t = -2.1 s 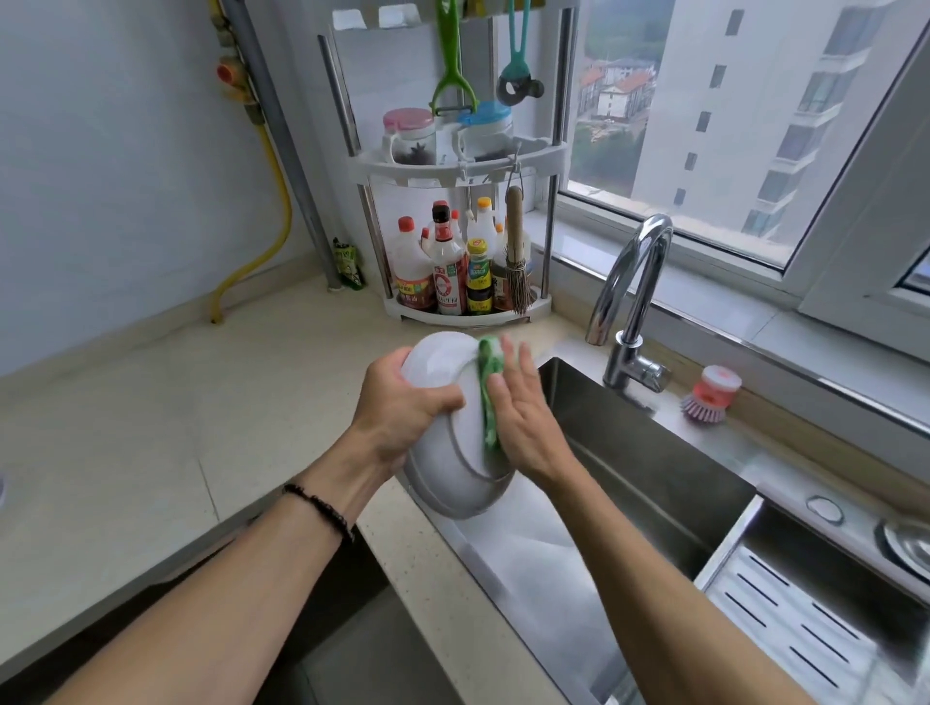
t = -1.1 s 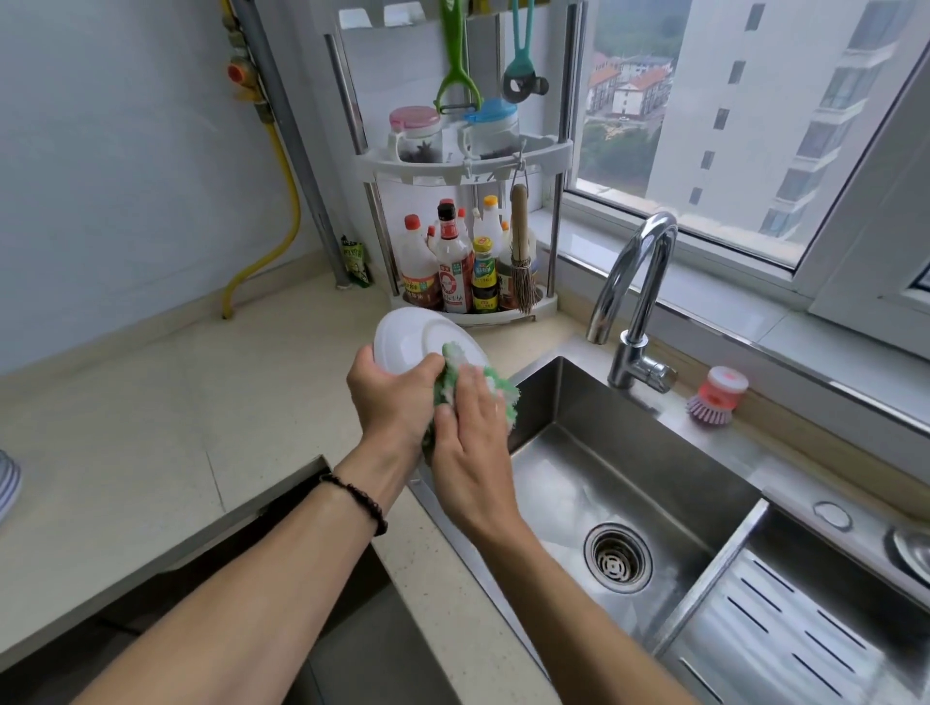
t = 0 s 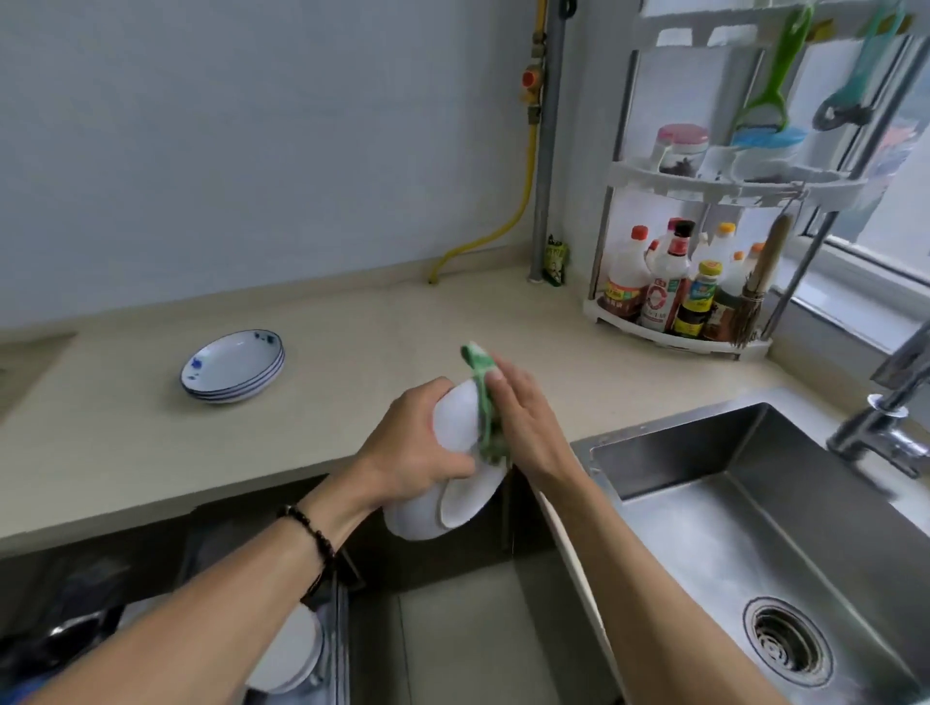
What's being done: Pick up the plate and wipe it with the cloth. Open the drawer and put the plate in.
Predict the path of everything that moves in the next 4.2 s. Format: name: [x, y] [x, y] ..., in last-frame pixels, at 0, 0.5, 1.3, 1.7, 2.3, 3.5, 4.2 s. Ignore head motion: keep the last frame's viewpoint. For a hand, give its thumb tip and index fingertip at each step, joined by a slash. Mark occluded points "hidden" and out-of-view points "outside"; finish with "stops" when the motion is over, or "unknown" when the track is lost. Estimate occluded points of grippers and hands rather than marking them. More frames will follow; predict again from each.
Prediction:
white plate with red flowers: [446, 465] [243, 545] [160, 704] [191, 703] [203, 698] [198, 674] [198, 674]
green and white cloth: [485, 403] [288, 562] outside outside outside [195, 653] [235, 414]
left hand: [484, 462]/[477, 412] [176, 609]/[184, 556] outside outside outside [116, 697]/[114, 670] [131, 461]/[132, 444]
right hand: [485, 368]/[465, 370] [282, 544]/[281, 545] outside/[219, 704] [228, 701]/[241, 699] outside [184, 648]/[203, 641] [205, 405]/[243, 399]

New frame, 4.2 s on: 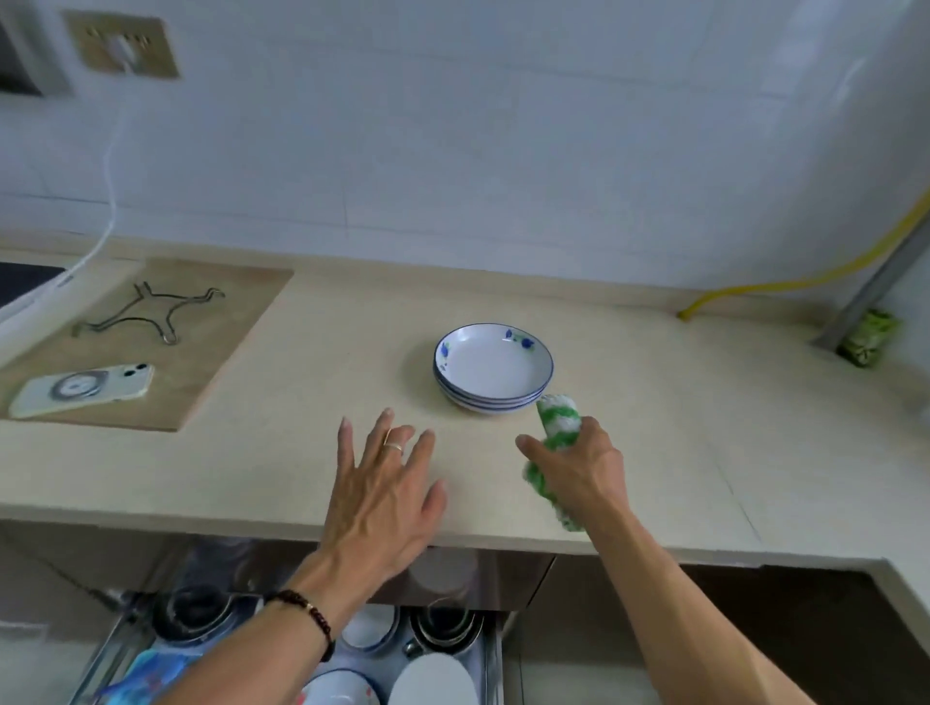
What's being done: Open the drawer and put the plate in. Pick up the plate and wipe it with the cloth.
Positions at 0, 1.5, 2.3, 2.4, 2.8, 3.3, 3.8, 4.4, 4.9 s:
white plate with blue flowers: [494, 362] [505, 349] outside outside outside outside outside outside outside
green and white cloth: [557, 455] [570, 358] outside outside outside outside outside outside outside
left hand: [433, 489]/[415, 455] [480, 369]/[456, 365] [919, 340]/[874, 334] outside outside outside outside outside outside
right hand: [525, 433]/[561, 434] [556, 355]/[561, 342] outside outside outside outside outside outside outside

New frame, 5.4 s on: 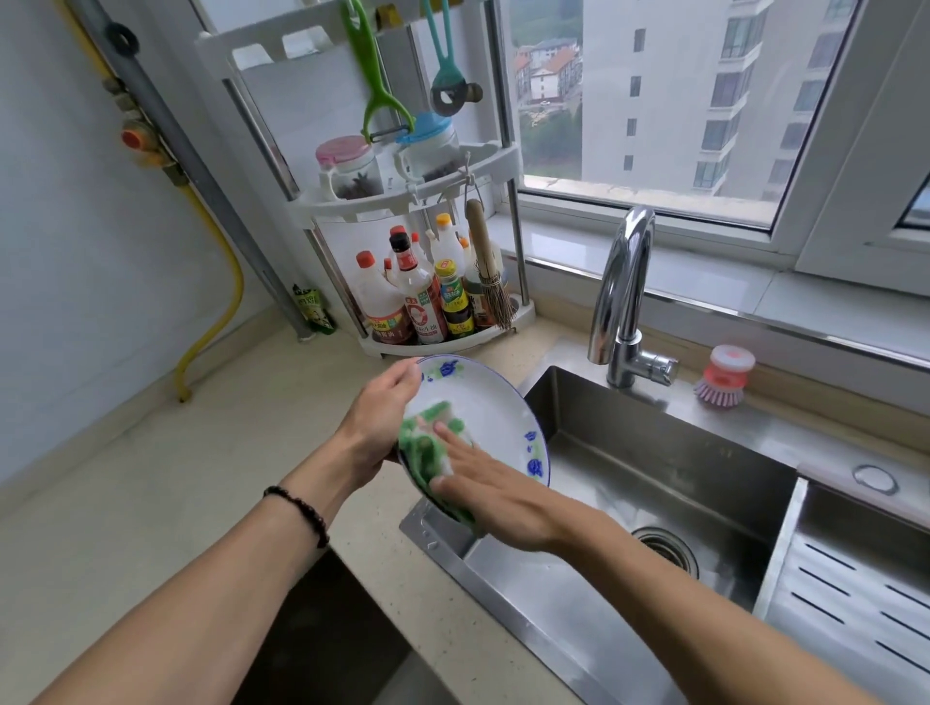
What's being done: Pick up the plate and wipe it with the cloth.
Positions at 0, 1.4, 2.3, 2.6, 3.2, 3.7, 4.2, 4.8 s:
white plate with blue flowers: [474, 435] [442, 414] [425, 409] [433, 407] [420, 416] [414, 424] [414, 442] [399, 419]
green and white cloth: [433, 452] [450, 478] [458, 439] [421, 448] [419, 477] [423, 470] [444, 476] [407, 460]
left hand: [414, 363]/[442, 366] [378, 366]/[393, 353] [364, 364]/[382, 381] [369, 387]/[360, 357] [350, 378]/[370, 363] [347, 380]/[373, 373] [347, 394]/[371, 391] [333, 394]/[342, 370]
right hand: [430, 470]/[410, 423] [432, 563]/[422, 438] [487, 470]/[455, 440] [429, 484]/[410, 463] [403, 584]/[398, 455] [404, 571]/[404, 450] [446, 537]/[415, 469] [393, 503]/[390, 442]

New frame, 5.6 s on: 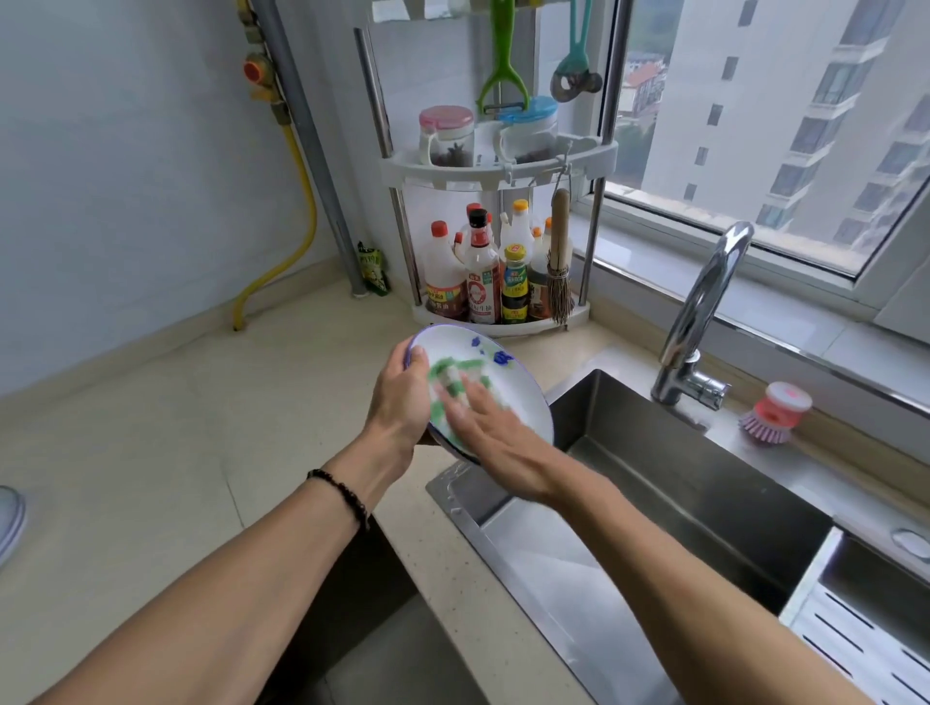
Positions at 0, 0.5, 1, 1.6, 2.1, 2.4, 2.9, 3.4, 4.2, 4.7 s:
white plate with blue flowers: [478, 395] [495, 431] [473, 418] [491, 404] [467, 388] [480, 386] [522, 428] [514, 455] [471, 422] [489, 440]
green and white cloth: [458, 390] [477, 396] [489, 437] [451, 410] [496, 424] [505, 427] [554, 419] [544, 395] [515, 382] [554, 399]
left hand: [418, 347]/[439, 340] [443, 356]/[469, 356] [425, 352]/[446, 347] [428, 348]/[451, 357] [401, 332]/[425, 343] [424, 343]/[442, 343] [487, 447]/[501, 437] [550, 446]/[540, 403] [515, 430]/[518, 373] [519, 433]/[531, 388]
right hand: [449, 406]/[442, 372] [477, 404]/[467, 364] [486, 445]/[477, 407] [441, 455]/[420, 408] [495, 447]/[480, 408] [528, 467]/[500, 435] [559, 448]/[546, 418] [552, 342]/[550, 324] [516, 345]/[504, 324] [538, 328]/[534, 375]

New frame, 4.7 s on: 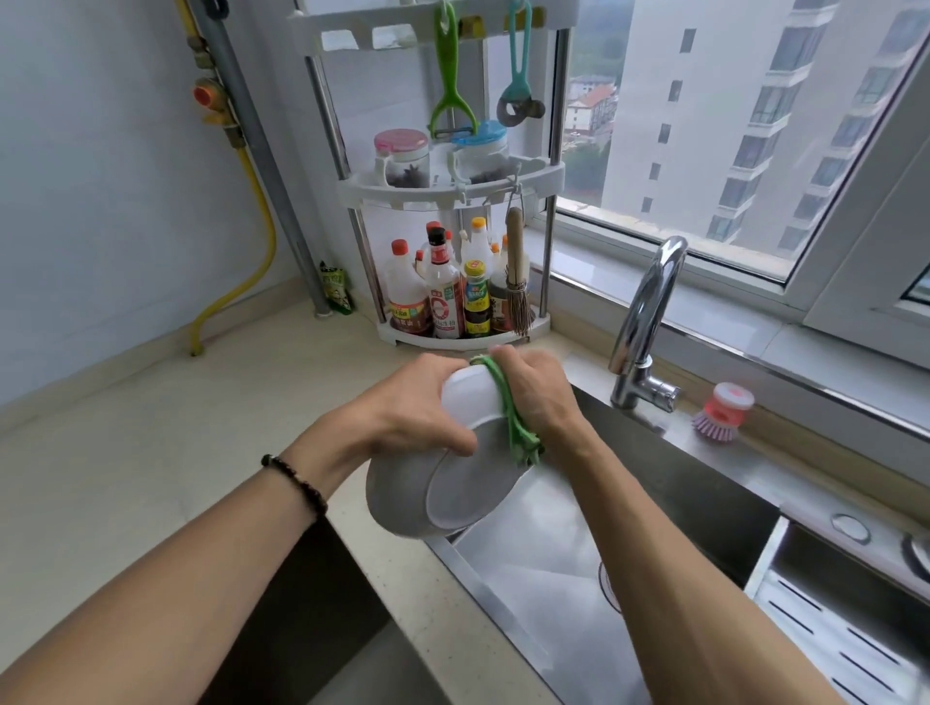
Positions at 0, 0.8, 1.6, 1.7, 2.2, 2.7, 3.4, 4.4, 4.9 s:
white plate with blue flowers: [449, 454] [425, 450] [415, 448] [427, 444] [423, 439] [444, 466] [439, 444] [443, 439] [454, 438]
green and white cloth: [511, 410] [455, 379] [446, 385] [477, 396] [464, 394] [482, 411] [491, 401] [495, 388] [529, 412]
left hand: [476, 445]/[487, 400] [464, 444]/[462, 397] [446, 445]/[445, 400] [448, 442]/[444, 399] [464, 441]/[456, 396] [465, 454]/[467, 403] [466, 442]/[449, 394] [470, 441]/[464, 393] [472, 447]/[464, 383]
right hand: [493, 342]/[491, 388] [451, 359]/[442, 334] [441, 355]/[433, 353] [478, 334]/[454, 363] [467, 360]/[454, 338] [459, 348]/[482, 403] [490, 332]/[461, 350] [504, 335]/[469, 341] [519, 341]/[492, 374]

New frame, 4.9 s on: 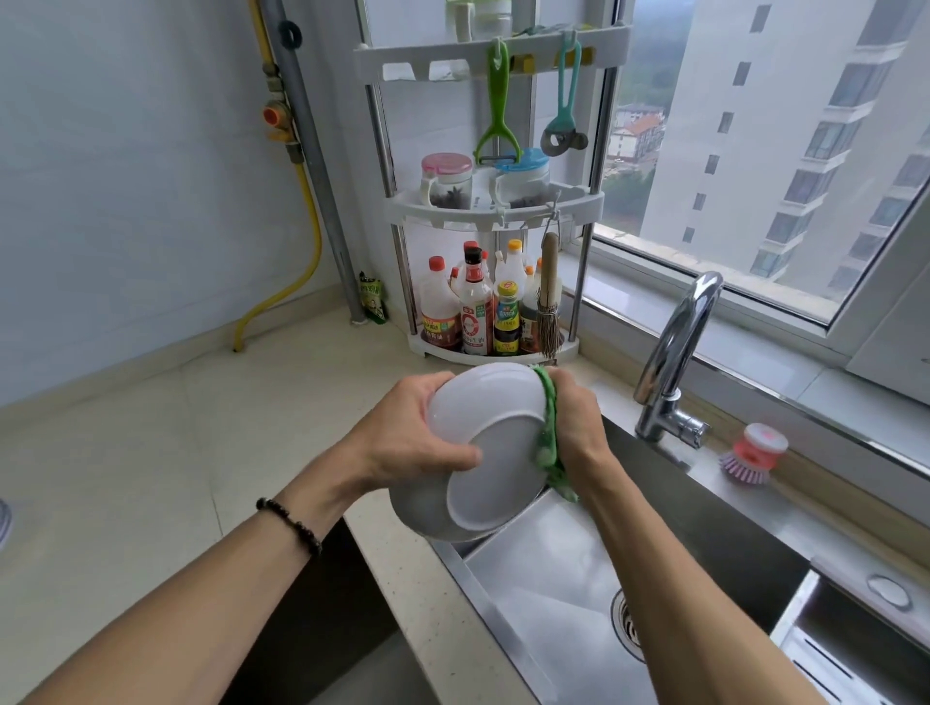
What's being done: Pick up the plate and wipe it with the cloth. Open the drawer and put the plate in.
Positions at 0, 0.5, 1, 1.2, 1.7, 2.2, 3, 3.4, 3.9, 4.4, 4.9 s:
white plate with blue flowers: [474, 452] [469, 436] [463, 429] [460, 434] [436, 416] [428, 409] [237, 544] outside outside outside outside
green and white cloth: [549, 433] [532, 411] [490, 415] [485, 422] [474, 420] [468, 416] [237, 447] outside outside outside outside
left hand: [490, 463]/[488, 399] [489, 435]/[479, 377] [479, 409]/[461, 371] [468, 408]/[448, 373] [442, 385]/[415, 371] [437, 390]/[407, 367] [244, 516]/[233, 463] outside outside outside outside
right hand: [545, 363]/[516, 393] [540, 347]/[513, 341] [497, 381]/[485, 334] [485, 398]/[483, 349] [458, 414]/[459, 375] [482, 398]/[496, 370] [231, 416]/[221, 400] outside outside outside outside

